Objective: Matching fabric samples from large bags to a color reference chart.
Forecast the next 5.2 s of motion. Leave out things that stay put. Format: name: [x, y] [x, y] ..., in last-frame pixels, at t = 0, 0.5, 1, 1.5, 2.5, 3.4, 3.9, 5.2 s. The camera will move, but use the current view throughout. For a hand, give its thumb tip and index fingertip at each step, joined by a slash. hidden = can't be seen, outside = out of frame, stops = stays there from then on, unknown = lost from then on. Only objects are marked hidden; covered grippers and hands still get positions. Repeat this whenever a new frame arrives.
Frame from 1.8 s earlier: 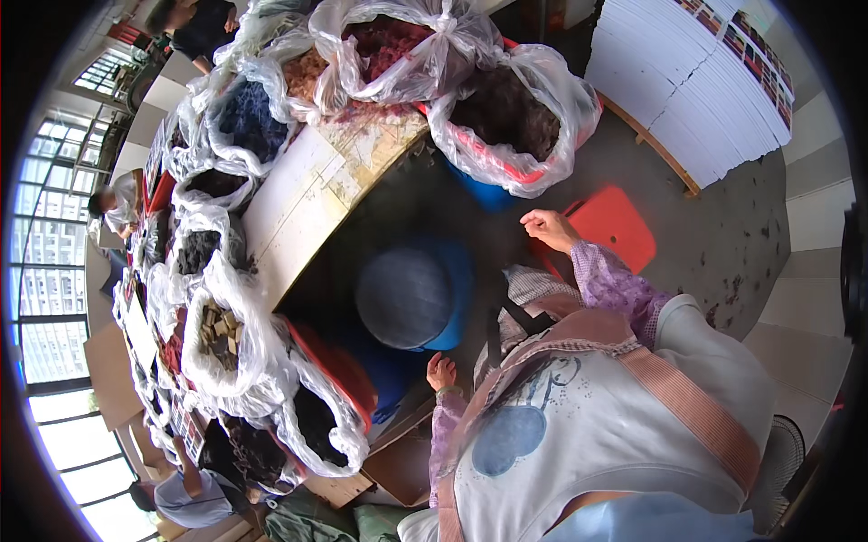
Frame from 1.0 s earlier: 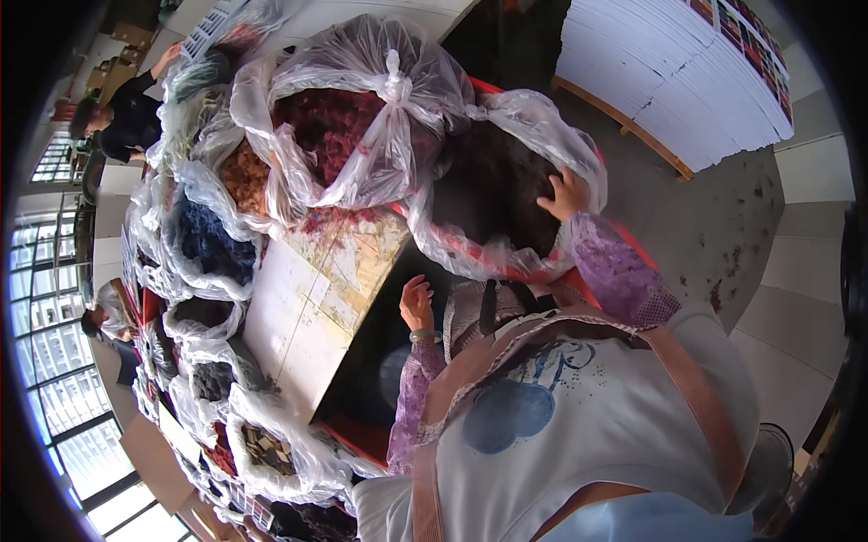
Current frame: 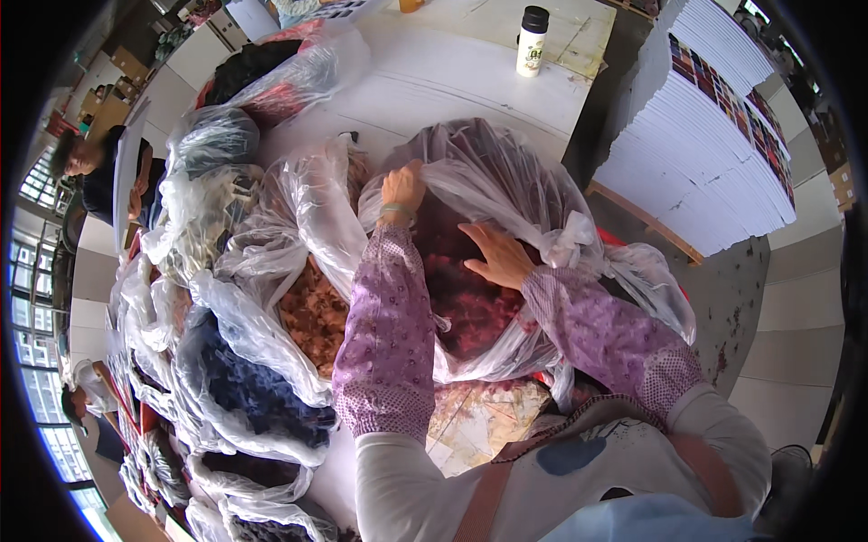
clear plastic bag of burgundy fabric pieces: [475, 257] [477, 265] [450, 277] [470, 266] [484, 273] [485, 263] [485, 265] [470, 269]
left hand: [415, 181]/[421, 165] [445, 198]/[454, 182] [396, 196]/[398, 174] [437, 165]/[442, 148] [463, 167]/[463, 161] [462, 142]/[460, 137] [492, 163]/[494, 161] [469, 185]/[472, 206]
right hand: [470, 263]/[466, 228] [475, 189]/[475, 174] [408, 220]/[409, 197] [438, 206]/[443, 192] [466, 195]/[470, 180] [492, 235]/[482, 231] [495, 165]/[491, 155] [481, 187]/[476, 173]

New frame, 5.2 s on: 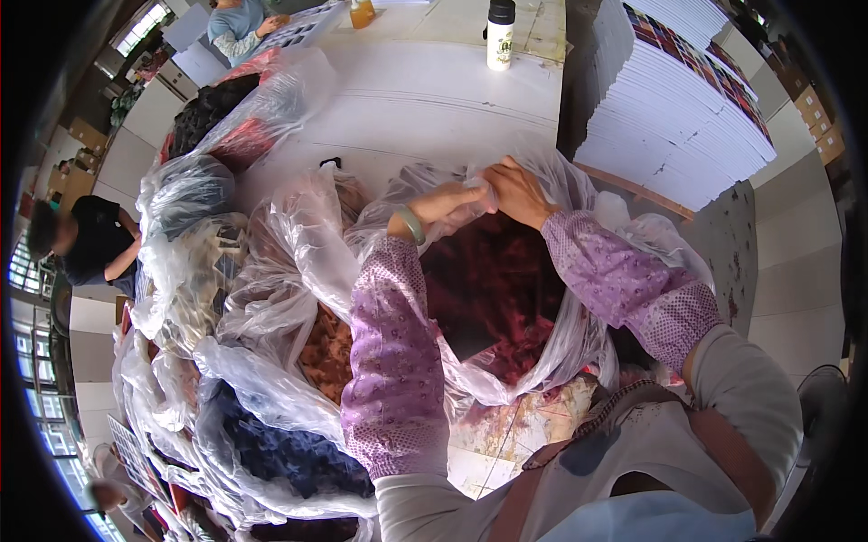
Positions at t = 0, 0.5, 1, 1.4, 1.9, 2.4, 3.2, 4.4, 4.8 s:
left hand: [484, 191]/[488, 213] [458, 205]/[463, 192] [445, 198]/[447, 212] [469, 211]/[484, 175] [447, 191]/[465, 168] [437, 179]/[435, 148] [514, 206]/[526, 200] [429, 198]/[433, 183] [390, 203]/[385, 179]
right hand: [488, 190]/[480, 176] [458, 209]/[457, 222] [498, 204]/[471, 189] [487, 194]/[489, 200] [557, 217]/[562, 191] [516, 220]/[516, 204] [543, 224]/[543, 190] [581, 198]/[587, 193] [554, 199]/[552, 206]

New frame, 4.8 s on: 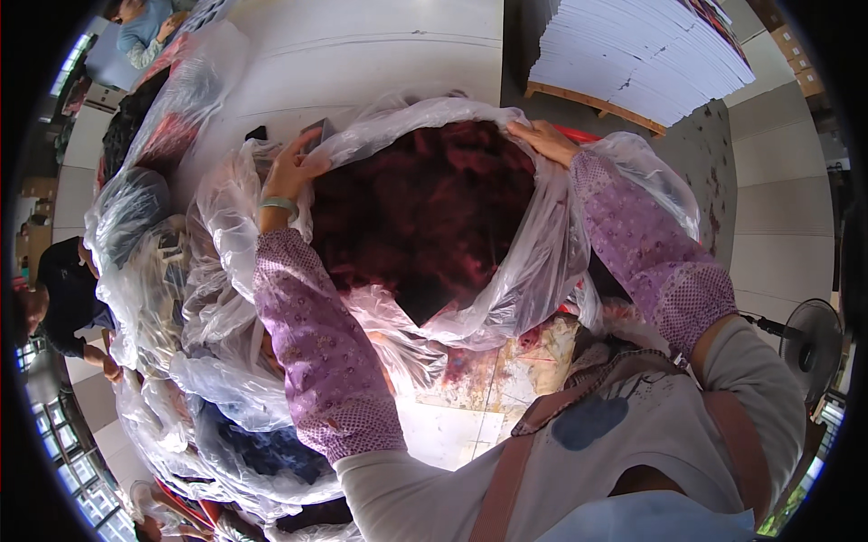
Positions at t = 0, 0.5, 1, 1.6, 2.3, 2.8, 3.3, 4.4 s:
clear plastic bag of burgundy fabric pieces: [431, 217] [428, 219] [429, 224] [451, 260] [434, 233] [439, 219] [443, 233] [453, 263]
left hand: [319, 163]/[310, 138] [282, 192]/[294, 183] [464, 297]/[456, 274] [488, 351]/[480, 335] [503, 311]/[486, 313] [509, 301]/[501, 302] [491, 303]/[468, 312] [455, 259]/[439, 232]
right hand: [506, 126]/[506, 132] [510, 130]/[524, 124] [542, 158]/[554, 128] [542, 304]/[538, 290] [542, 239]/[542, 223] [562, 218]/[559, 221] [553, 214]/[542, 213] [496, 239]/[473, 229]

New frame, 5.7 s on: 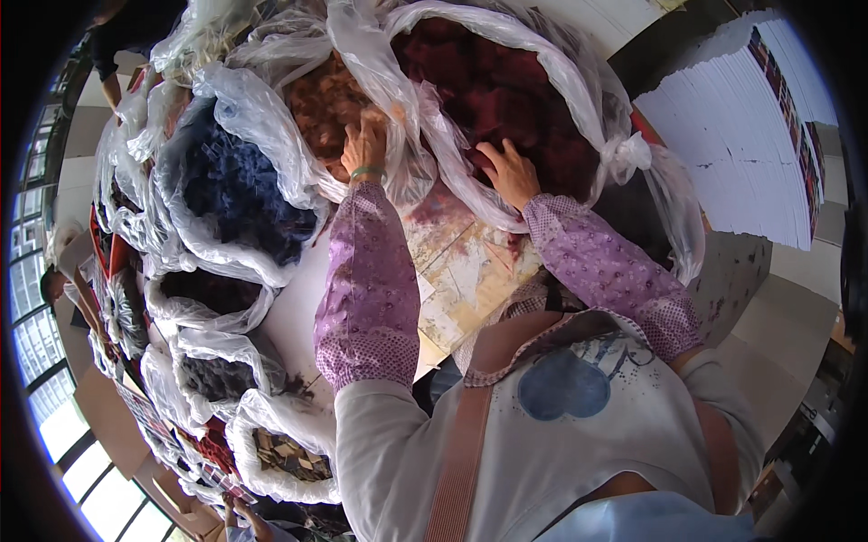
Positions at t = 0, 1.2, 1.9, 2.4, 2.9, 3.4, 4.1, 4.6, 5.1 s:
clear plastic bag of burgundy fabric pieces: [505, 111] [505, 111] [505, 111] [505, 111] [505, 111] [505, 111] [505, 113] [498, 122] [507, 129]
left hand: [376, 125]/[364, 117] [363, 106]/[359, 84] [317, 112]/[309, 115] [381, 168]/[376, 152] [364, 157]/[355, 154] [387, 143]/[389, 151] [500, 177]/[491, 177] [491, 213]/[485, 214] [466, 215]/[453, 207]
right hand: [489, 168]/[485, 145] [506, 192]/[506, 169] [519, 204]/[524, 193] [514, 203]/[521, 192] [543, 157]/[554, 150] [511, 157]/[517, 152] [553, 153]/[560, 150] [554, 179]/[560, 174] [545, 211]/[553, 208]

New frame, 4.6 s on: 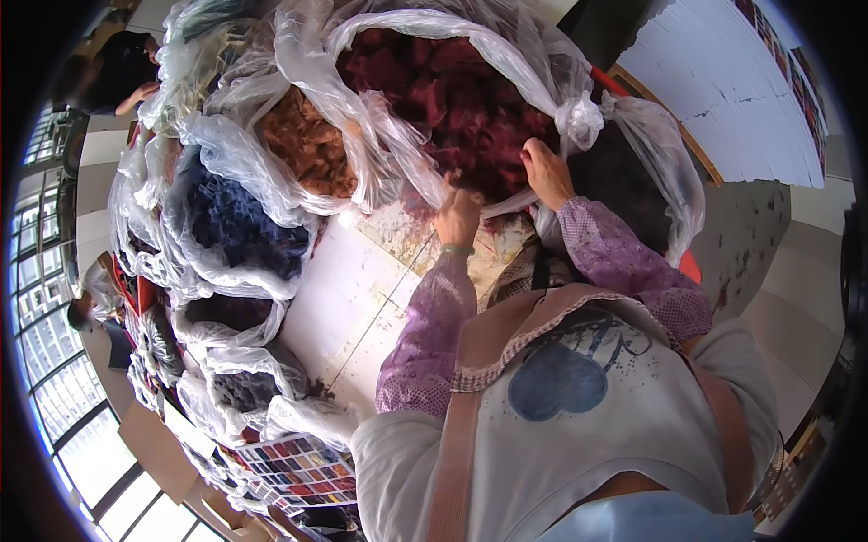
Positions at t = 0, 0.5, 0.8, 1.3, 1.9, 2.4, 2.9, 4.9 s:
left hand: [469, 198]/[463, 199] [448, 203]/[434, 198] [464, 228]/[453, 228] [448, 238]/[435, 240] [442, 239]/[431, 240] [456, 236]/[441, 228] [425, 249]/[426, 234] [529, 450]/[534, 445]
right hand: [525, 152]/[529, 145] [520, 186]/[526, 181] [493, 230]/[491, 212] [444, 214]/[437, 200] [432, 222]/[424, 206] [459, 224]/[457, 221] [417, 262]/[407, 250] [388, 366]/[366, 385]

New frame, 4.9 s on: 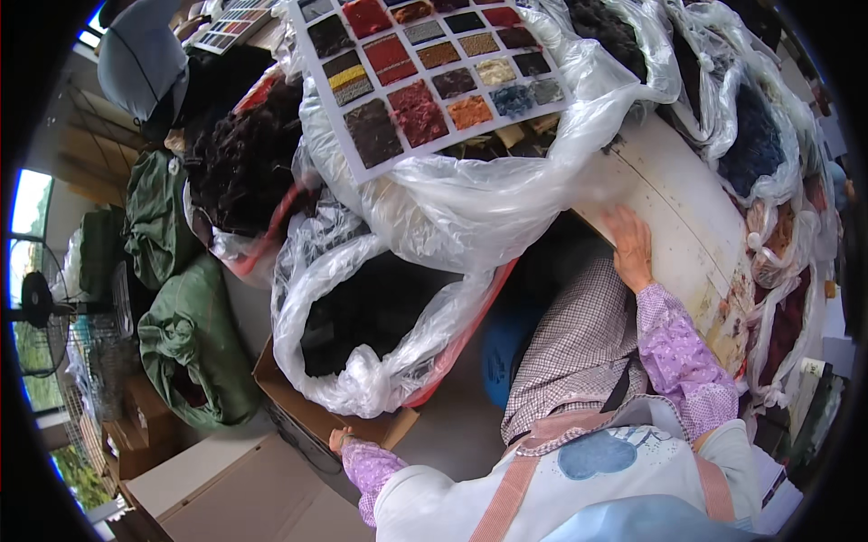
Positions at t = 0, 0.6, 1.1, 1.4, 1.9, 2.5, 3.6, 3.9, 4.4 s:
fabric color reference chart: [427, 61] [393, 60] [502, 67] [592, 187] [603, 211] stops
small burgundy fabric swatch: hidden hidden hidden hidden hidden hidden hidden [784, 285] [772, 240]
left hand: [329, 425]/[333, 427] [286, 170]/[268, 164] [352, 157]/[381, 143] [456, 111]/[482, 116] [562, 242]/[558, 244] [729, 268]/[723, 267] [787, 267]/[796, 266] [784, 278]/[791, 279] [774, 231]/[777, 229]
right hand: [624, 244]/[608, 210] [448, 127]/[445, 132] [602, 106]/[602, 102] [697, 247]/[693, 238] [705, 260]/[707, 255] [686, 445]/[696, 438] [693, 441]/[703, 435] [703, 444]/[713, 437] [697, 437]/[701, 430]

